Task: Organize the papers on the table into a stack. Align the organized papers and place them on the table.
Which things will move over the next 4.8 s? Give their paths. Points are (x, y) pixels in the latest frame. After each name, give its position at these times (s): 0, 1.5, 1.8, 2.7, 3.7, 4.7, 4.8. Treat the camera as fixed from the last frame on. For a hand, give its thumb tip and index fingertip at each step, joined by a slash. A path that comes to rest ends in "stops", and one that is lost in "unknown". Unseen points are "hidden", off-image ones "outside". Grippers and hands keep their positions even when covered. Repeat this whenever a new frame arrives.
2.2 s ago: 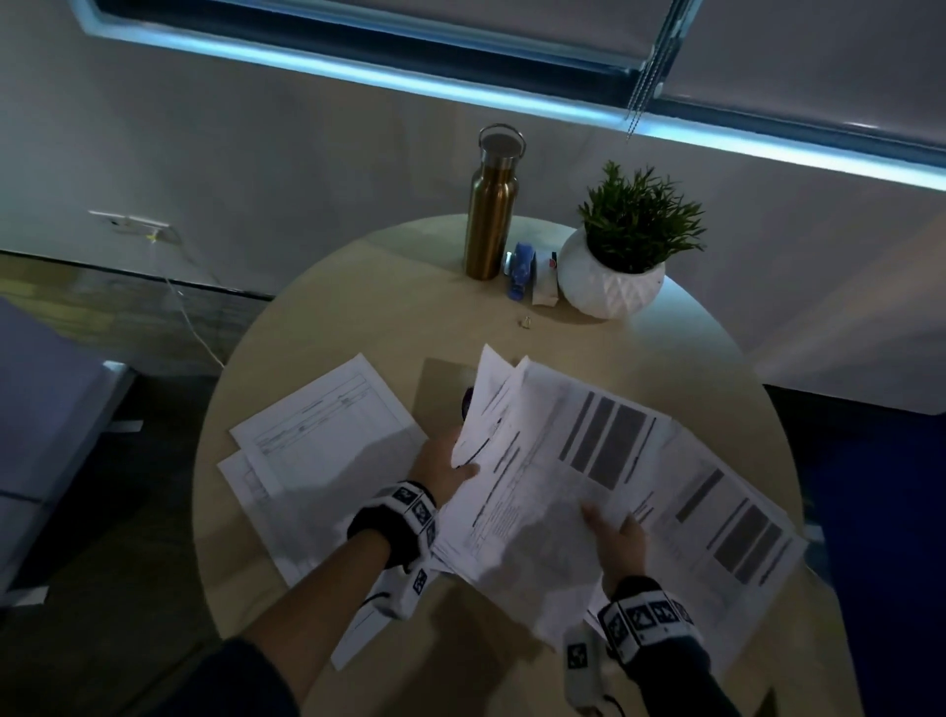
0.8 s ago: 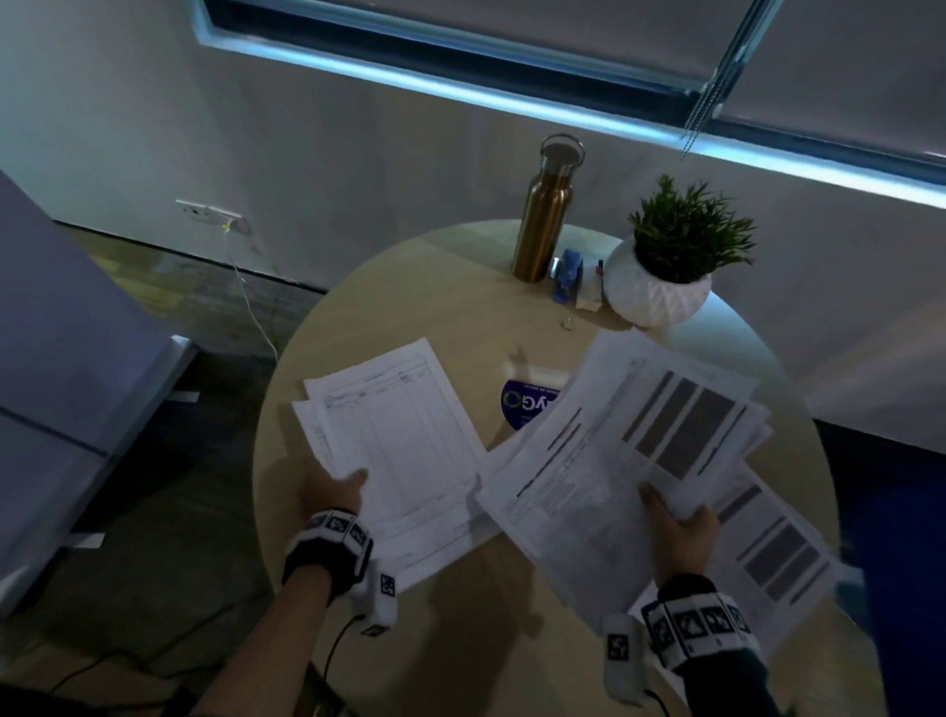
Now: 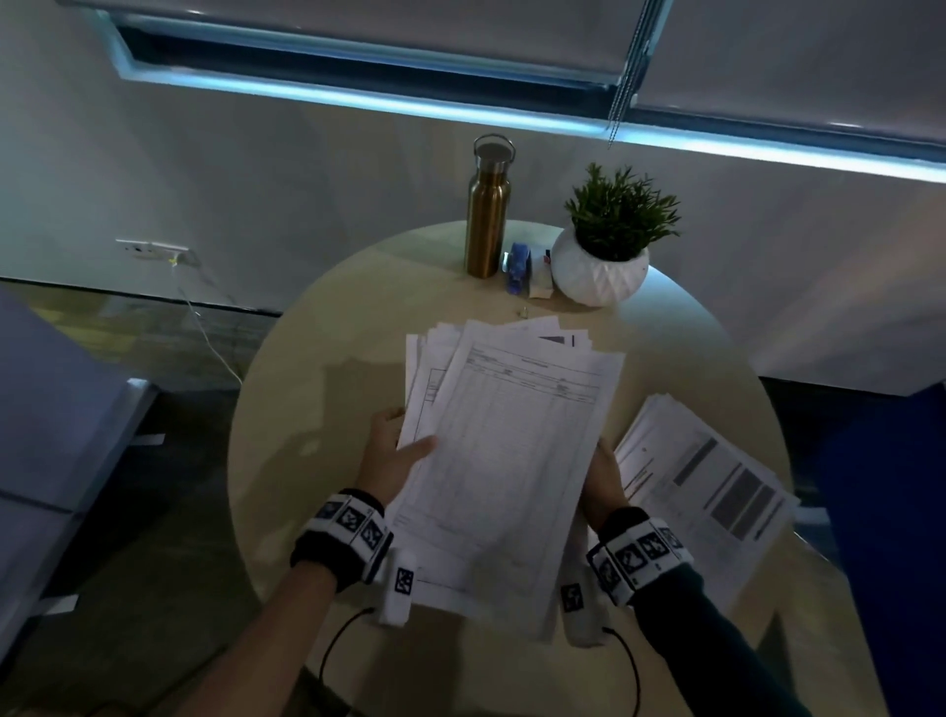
stack of printed papers: (506, 466) (677, 522) (663, 529) (590, 436) (548, 434) (536, 437) (525, 464)
left hand: (437, 433)/(409, 413) (604, 506)/(585, 467) (613, 500)/(574, 465) (515, 423)/(503, 387) (492, 432)/(462, 382) (451, 443)/(429, 415) (456, 455)/(424, 420)
right hand: (569, 423)/(553, 438) (707, 557)/(748, 569) (688, 542)/(724, 567) (622, 458)/(634, 439) (587, 427)/(602, 405) (601, 477)/(621, 452) (597, 486)/(614, 457)

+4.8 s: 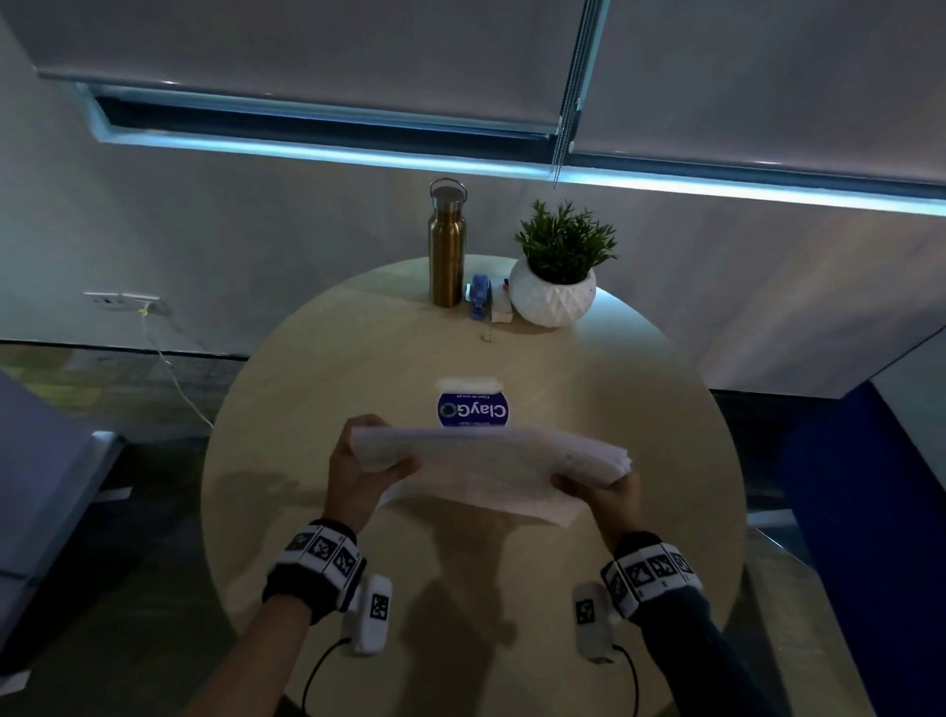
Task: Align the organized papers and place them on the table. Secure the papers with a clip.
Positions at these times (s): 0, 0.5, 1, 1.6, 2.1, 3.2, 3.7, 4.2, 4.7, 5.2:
stack of printed papers: (488, 466) (491, 472) (485, 470) (479, 449) (476, 461) (471, 515) stops
left hand: (422, 459)/(392, 431) (373, 430)/(381, 432) (383, 432)/(381, 431) (373, 424)/(379, 423) (377, 444)/(384, 427) (416, 542)/(369, 491) (390, 589)/(375, 516) (470, 558)/(460, 474) (460, 562)/(457, 472) (475, 583)/(467, 484)
right hand: (556, 482)/(569, 453) (602, 445)/(577, 449) (563, 462)/(573, 449) (563, 459)/(563, 453) (551, 476)/(555, 471) (524, 557)/(570, 488) (539, 600)/(546, 527) (568, 408)/(569, 394) (493, 329)/(499, 326) (490, 341)/(493, 340)

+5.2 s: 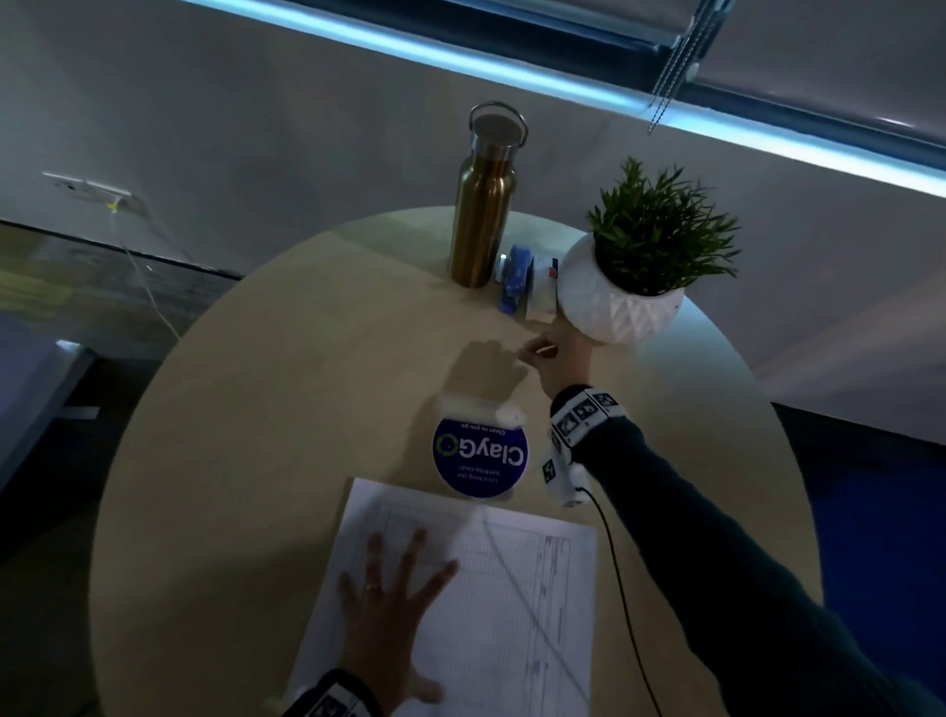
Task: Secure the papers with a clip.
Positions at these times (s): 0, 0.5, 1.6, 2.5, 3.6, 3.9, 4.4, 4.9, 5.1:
small paper clip: (523, 356) hidden hidden hidden (496, 538) (481, 509) stops
left hand: outside/(456, 560) (437, 535)/(447, 508) (458, 521)/(462, 490) (453, 505)/(478, 480) (464, 513)/(469, 507) (462, 518)/(466, 516) (465, 520)/(468, 516) (468, 515)/(471, 513) (465, 511)/(466, 510)
right hand: (520, 356)/(525, 357) outside outside outside (501, 541)/(526, 546) (489, 507)/(507, 502) (492, 513)/(503, 505) (487, 518)/(492, 505) (487, 524)/(486, 514)

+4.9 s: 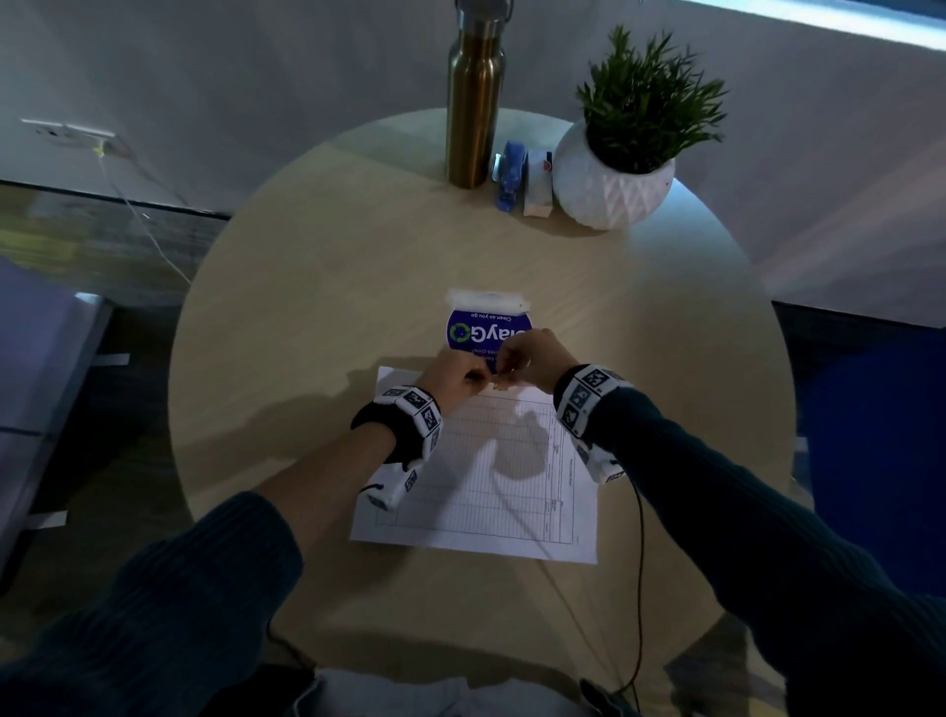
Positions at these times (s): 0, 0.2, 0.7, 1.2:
right hand: (500, 386)/(504, 375) (501, 391)/(499, 384) (498, 390)/(502, 382) (508, 404)/(516, 363)

